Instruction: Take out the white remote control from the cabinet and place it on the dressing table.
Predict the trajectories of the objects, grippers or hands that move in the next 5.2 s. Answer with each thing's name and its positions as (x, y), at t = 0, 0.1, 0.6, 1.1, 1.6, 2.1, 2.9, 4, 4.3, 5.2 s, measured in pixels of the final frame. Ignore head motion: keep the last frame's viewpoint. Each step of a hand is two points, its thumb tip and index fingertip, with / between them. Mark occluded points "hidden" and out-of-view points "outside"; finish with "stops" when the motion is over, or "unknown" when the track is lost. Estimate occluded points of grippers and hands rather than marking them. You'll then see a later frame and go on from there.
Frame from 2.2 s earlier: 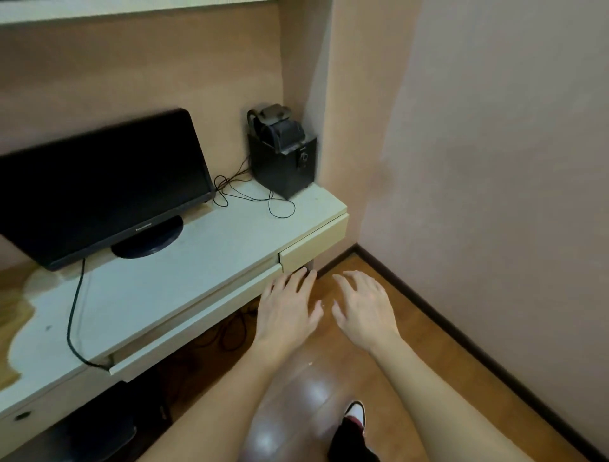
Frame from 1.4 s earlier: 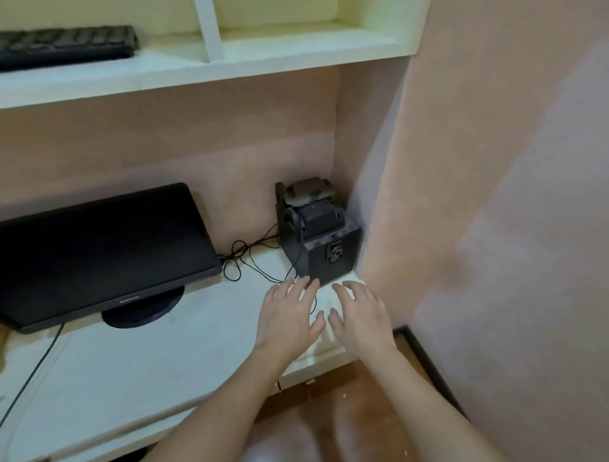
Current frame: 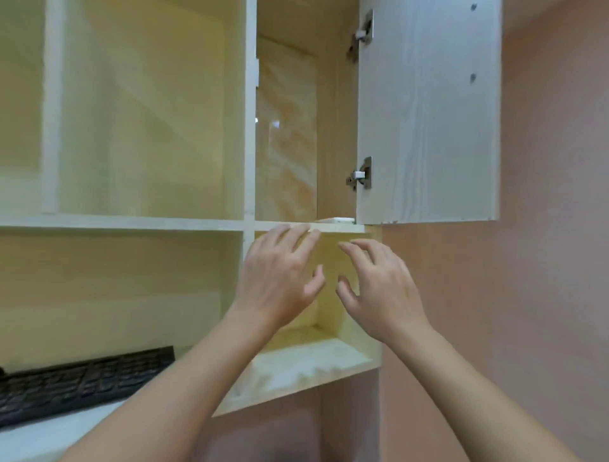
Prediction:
white remote control with red button panel: (336, 220) (336, 220) (336, 220) (307, 220) (323, 220) (329, 215) outside outside outside hidden
left hand: (317, 270)/(310, 240) (312, 249)/(306, 219) (301, 238)/(298, 209) (297, 234)/(290, 207) (294, 236)/(287, 207) (308, 231)/(302, 207) outside outside outside unknown
right hand: (344, 281)/(346, 248) (341, 256)/(343, 225) (312, 223)/(315, 213) (303, 219)/(312, 236) (327, 242)/(317, 216) (341, 224)/(334, 208) outside outside outside unknown

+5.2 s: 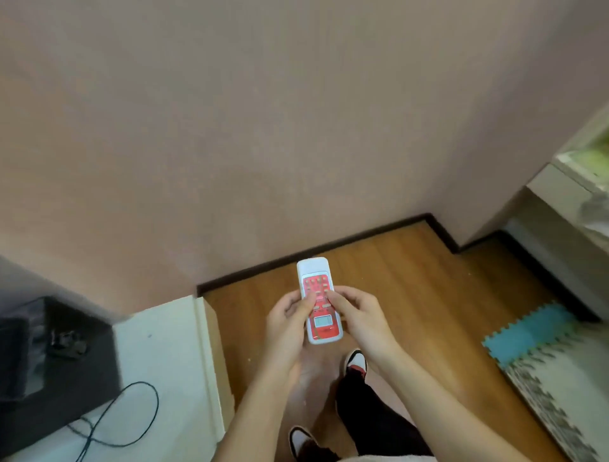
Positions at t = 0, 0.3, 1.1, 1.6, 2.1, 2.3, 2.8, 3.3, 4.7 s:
white remote control with red button panel: (320, 300) (415, 304) outside outside outside outside outside outside outside
left hand: (316, 295)/(314, 290) (413, 298)/(413, 295) outside outside outside outside outside outside outside
right hand: (328, 294)/(318, 294) (426, 301)/(416, 298) outside outside outside outside outside outside outside

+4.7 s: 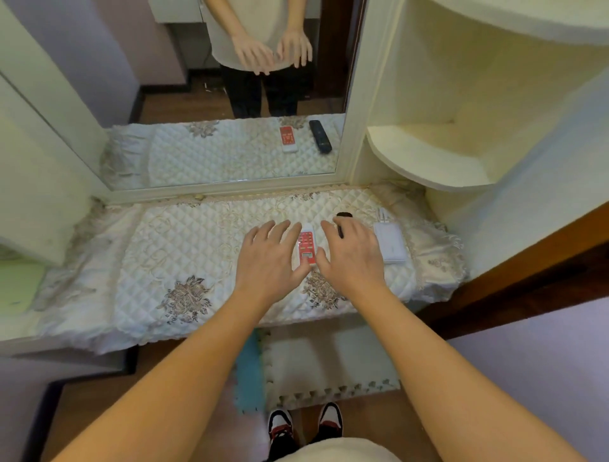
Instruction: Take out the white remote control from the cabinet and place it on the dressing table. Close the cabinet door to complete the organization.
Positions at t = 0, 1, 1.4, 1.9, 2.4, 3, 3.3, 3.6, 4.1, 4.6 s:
left hand: (306, 257)/(292, 233) outside outside unknown
right hand: (322, 249)/(329, 235) outside/(111, 444) outside unknown

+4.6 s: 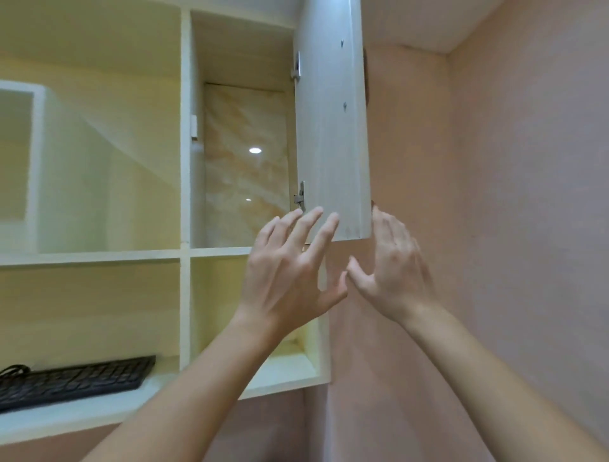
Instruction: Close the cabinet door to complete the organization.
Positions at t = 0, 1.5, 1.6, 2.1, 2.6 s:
white cabinet door with metal handle: (331, 114) (253, 134) (252, 134) (252, 139) (255, 151)
left hand: (341, 268)/(328, 218) (226, 232)/(221, 191) (226, 232)/(221, 191) (234, 234)/(229, 195) (234, 238)/(231, 208)
right hand: (352, 261)/(375, 215) (235, 232)/(245, 194) (239, 231)/(246, 195) (241, 228)/(249, 196) (238, 236)/(245, 205)

